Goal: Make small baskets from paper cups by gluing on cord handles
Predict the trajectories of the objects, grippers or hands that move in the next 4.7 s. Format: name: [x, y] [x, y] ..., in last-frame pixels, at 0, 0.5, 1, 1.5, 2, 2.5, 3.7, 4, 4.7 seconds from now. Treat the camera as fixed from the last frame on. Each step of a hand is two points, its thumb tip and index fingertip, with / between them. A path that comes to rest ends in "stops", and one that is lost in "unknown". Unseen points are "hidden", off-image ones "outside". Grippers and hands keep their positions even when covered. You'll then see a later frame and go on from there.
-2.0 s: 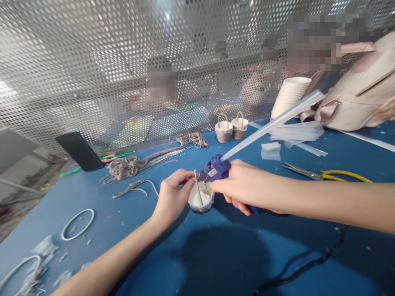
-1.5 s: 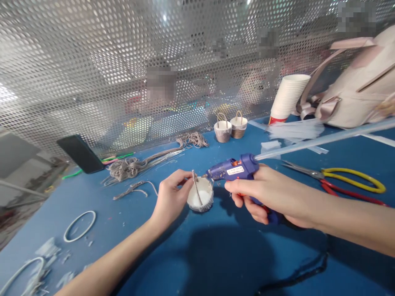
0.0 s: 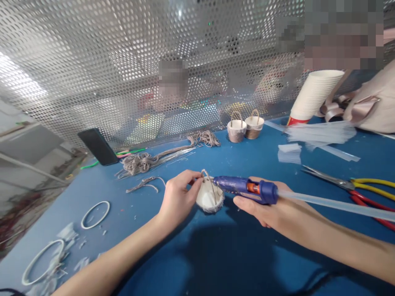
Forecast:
blue hot glue gun: [250, 188] [230, 188] [227, 183] [225, 189] [225, 189] [237, 178] [221, 172] [232, 172] [260, 172]
right hand: [235, 197]/[248, 206] [231, 198]/[242, 200] [225, 193]/[239, 197] [226, 194]/[233, 196] [225, 193]/[232, 195] [233, 191]/[249, 196] [223, 189]/[226, 191] unknown

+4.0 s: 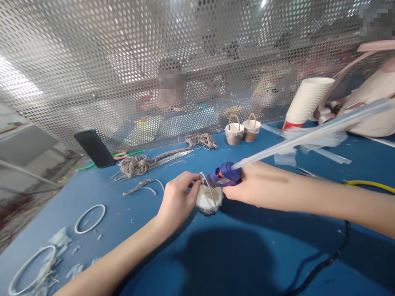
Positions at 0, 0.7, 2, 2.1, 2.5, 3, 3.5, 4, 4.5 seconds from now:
blue hot glue gun: [230, 174] [258, 174] [229, 178] [229, 178] [229, 177] [227, 172] [225, 163] [252, 168] [237, 175]
paper cup basket with cord handle: [209, 198] [209, 197] [207, 198] [207, 198] [207, 198] [208, 199] [211, 199] [213, 199] [222, 207]
left hand: [196, 182]/[202, 184] [195, 182]/[201, 185] [195, 182]/[199, 185] [195, 182]/[199, 184] [195, 182]/[200, 183] [191, 187]/[197, 170] [206, 218]/[210, 187] [219, 215]/[202, 194] [224, 227]/[211, 205]

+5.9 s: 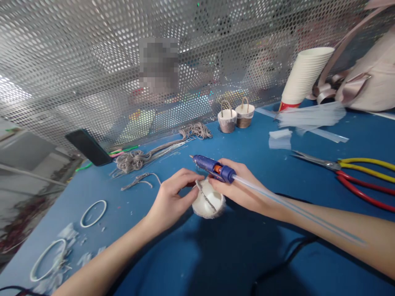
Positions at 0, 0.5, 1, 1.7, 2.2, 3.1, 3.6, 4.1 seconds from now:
blue hot glue gun: [215, 168] [215, 169] [215, 168] [214, 170] [215, 171] [248, 186] [227, 188] [214, 168]
right hand: [212, 181]/[215, 180] [213, 181]/[215, 180] [213, 181]/[214, 180] [211, 184]/[213, 181] [211, 184]/[213, 181] [237, 197]/[245, 198] [226, 199]/[240, 197] [205, 185]/[230, 189]

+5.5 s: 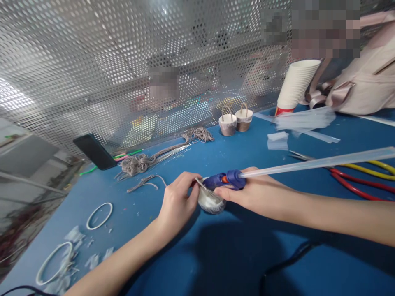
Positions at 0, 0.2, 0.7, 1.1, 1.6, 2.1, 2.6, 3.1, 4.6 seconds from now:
right hand: [218, 189]/[231, 201] [219, 191]/[233, 203] [222, 188]/[236, 201] [220, 189]/[230, 202] [220, 192]/[228, 202] [218, 189]/[222, 201] [218, 183]/[238, 200] stops

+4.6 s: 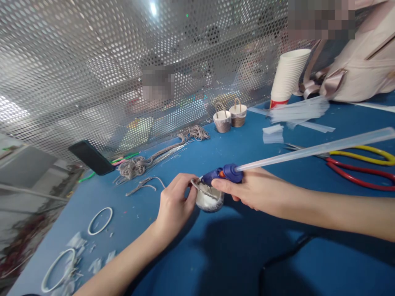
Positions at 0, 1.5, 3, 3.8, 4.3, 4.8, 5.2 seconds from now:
blue hot glue gun: [225, 174] [240, 178] [243, 153] [239, 156] stops
paper cup basket with cord handle: [209, 197] [211, 196] [210, 195] [211, 194] [213, 190] [203, 174] [189, 167]
left hand: [193, 184]/[199, 184] [194, 185]/[200, 185] [195, 184]/[200, 184] [195, 184]/[202, 181] [197, 186]/[200, 173] [207, 187]/[198, 168] [194, 177]/[183, 161]
right hand: [213, 182]/[235, 199] [225, 180]/[245, 205] [244, 159]/[247, 159] [213, 211]/[216, 180] [219, 203]/[215, 176] [217, 180]/[203, 161] [195, 171]/[191, 157]

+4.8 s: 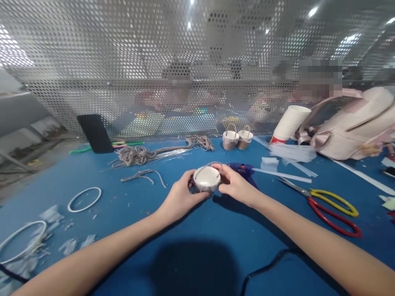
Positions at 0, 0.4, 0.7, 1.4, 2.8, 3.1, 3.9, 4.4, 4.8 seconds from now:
paper cup basket with cord handle: [207, 180] [195, 170] [197, 172] [196, 173] stops
left hand: [208, 193]/[202, 174] [197, 181]/[189, 163] [196, 183]/[195, 163] [192, 182]/[189, 167] [199, 184]/[191, 166] [197, 186]/[190, 165] [188, 163]/[193, 163] [195, 162]/[197, 168] [194, 159]/[192, 172]
right hand: [219, 189]/[210, 168] [201, 175]/[199, 162] [193, 178]/[199, 161] [208, 161]/[204, 159] [207, 161]/[198, 153] [207, 164]/[201, 149] [212, 155]/[205, 153] [204, 159]/[195, 158] [201, 158]/[192, 159]

